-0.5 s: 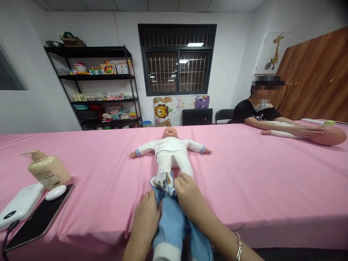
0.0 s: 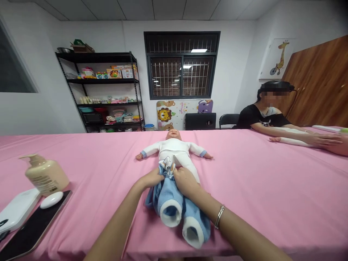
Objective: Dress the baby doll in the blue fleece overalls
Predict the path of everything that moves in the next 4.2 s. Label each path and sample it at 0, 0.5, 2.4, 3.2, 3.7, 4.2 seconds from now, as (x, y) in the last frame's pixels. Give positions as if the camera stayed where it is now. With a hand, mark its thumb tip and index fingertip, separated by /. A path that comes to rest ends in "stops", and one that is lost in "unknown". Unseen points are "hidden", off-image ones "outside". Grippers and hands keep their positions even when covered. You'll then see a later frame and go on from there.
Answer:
blue fleece overalls: (174, 196) (175, 195) (169, 187) (175, 189) (178, 181) (177, 181)
left hand: (164, 180)/(169, 172) (169, 172)/(171, 174) (163, 161)/(165, 163) (169, 166)/(172, 160) (172, 170)/(173, 167) (165, 162)/(166, 162)
right hand: (178, 175)/(173, 172) (181, 177)/(175, 172) (174, 168)/(172, 163) (176, 175)/(171, 164) (186, 168)/(179, 163) unknown

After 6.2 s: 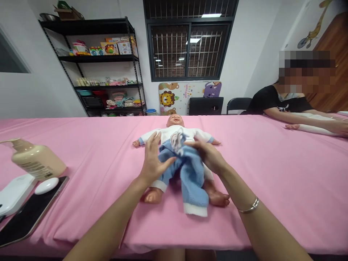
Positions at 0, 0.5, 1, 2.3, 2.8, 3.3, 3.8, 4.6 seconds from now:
blue fleece overalls: (182, 161) (179, 169) (181, 175) (187, 173) (183, 168) (183, 168) (184, 165) (181, 164)
left hand: (171, 159)/(165, 139) (168, 169)/(173, 167) (185, 184)/(190, 194) (192, 155)/(194, 145) (188, 156)/(184, 152) (181, 158)/(188, 152) (180, 156)/(183, 155) (179, 152)/(174, 141)

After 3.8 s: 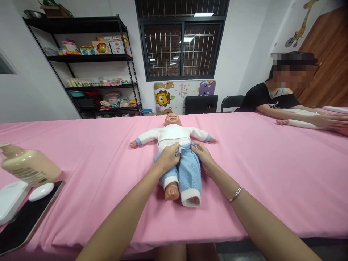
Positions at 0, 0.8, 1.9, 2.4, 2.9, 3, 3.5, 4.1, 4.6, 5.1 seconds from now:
baby doll in white outfit: (174, 138) (174, 138) (176, 143) (175, 140) (178, 141) (177, 143) (176, 143) (176, 144) stops
left hand: (178, 155)/(181, 154) (176, 151)/(171, 140) (165, 153)/(164, 151) (160, 153)/(163, 147) (158, 162)/(164, 159) (157, 162)/(165, 159) (165, 151)/(165, 149) (165, 151)/(163, 147) (163, 150)/(163, 150) (163, 150)/(164, 151)

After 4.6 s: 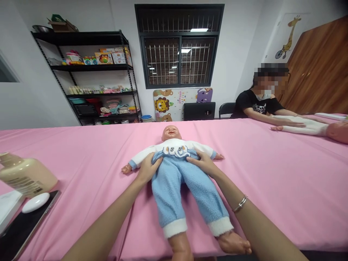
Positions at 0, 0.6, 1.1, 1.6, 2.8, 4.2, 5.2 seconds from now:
blue fleece overalls: (179, 170) (181, 172) (183, 169) (183, 174) stops
left hand: (163, 157)/(162, 157) (162, 158)/(164, 158) (159, 168)/(164, 159) (153, 161)/(153, 159) (154, 152)/(151, 150) (157, 153)/(158, 157) (163, 160)/(162, 161)
right hand: (188, 156)/(186, 152) (191, 155)/(190, 156) (196, 148)/(194, 145) (201, 145)/(199, 148) (198, 148)/(195, 147) (203, 149)/(204, 148) (198, 152)/(196, 147)

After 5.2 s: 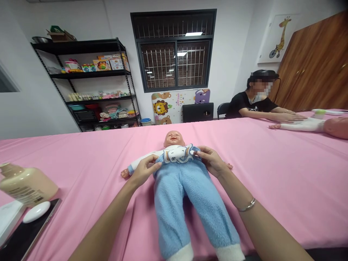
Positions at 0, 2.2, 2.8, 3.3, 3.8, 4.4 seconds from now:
blue fleece overalls: (182, 180) (176, 193) (177, 183) (174, 180) (177, 177) (179, 178)
baby doll in white outfit: (177, 157) (176, 157) (172, 162) (175, 158) stops
left hand: (162, 164)/(162, 164) (164, 165)/(161, 154) (162, 167)/(163, 162) (157, 168)/(156, 164) (130, 160)/(127, 157) (154, 176)/(161, 167)
right hand: (196, 154)/(194, 150) (142, 144)/(139, 135) (147, 163)/(150, 155) (153, 141)/(154, 136) (164, 144)/(168, 144) (194, 164)/(192, 165)

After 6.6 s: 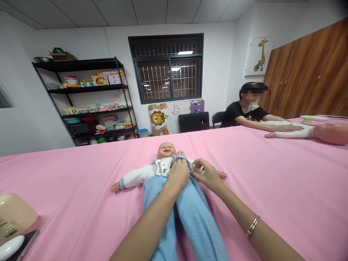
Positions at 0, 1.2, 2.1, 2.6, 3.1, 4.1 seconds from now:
blue fleece overalls: (182, 194) (182, 203) (182, 202) (181, 201) (179, 199) (177, 198)
left hand: (186, 166)/(187, 154) (188, 166)/(188, 153) (193, 171)/(194, 158) (194, 172)/(193, 170) (193, 174)/(194, 177) (195, 167)/(193, 157)

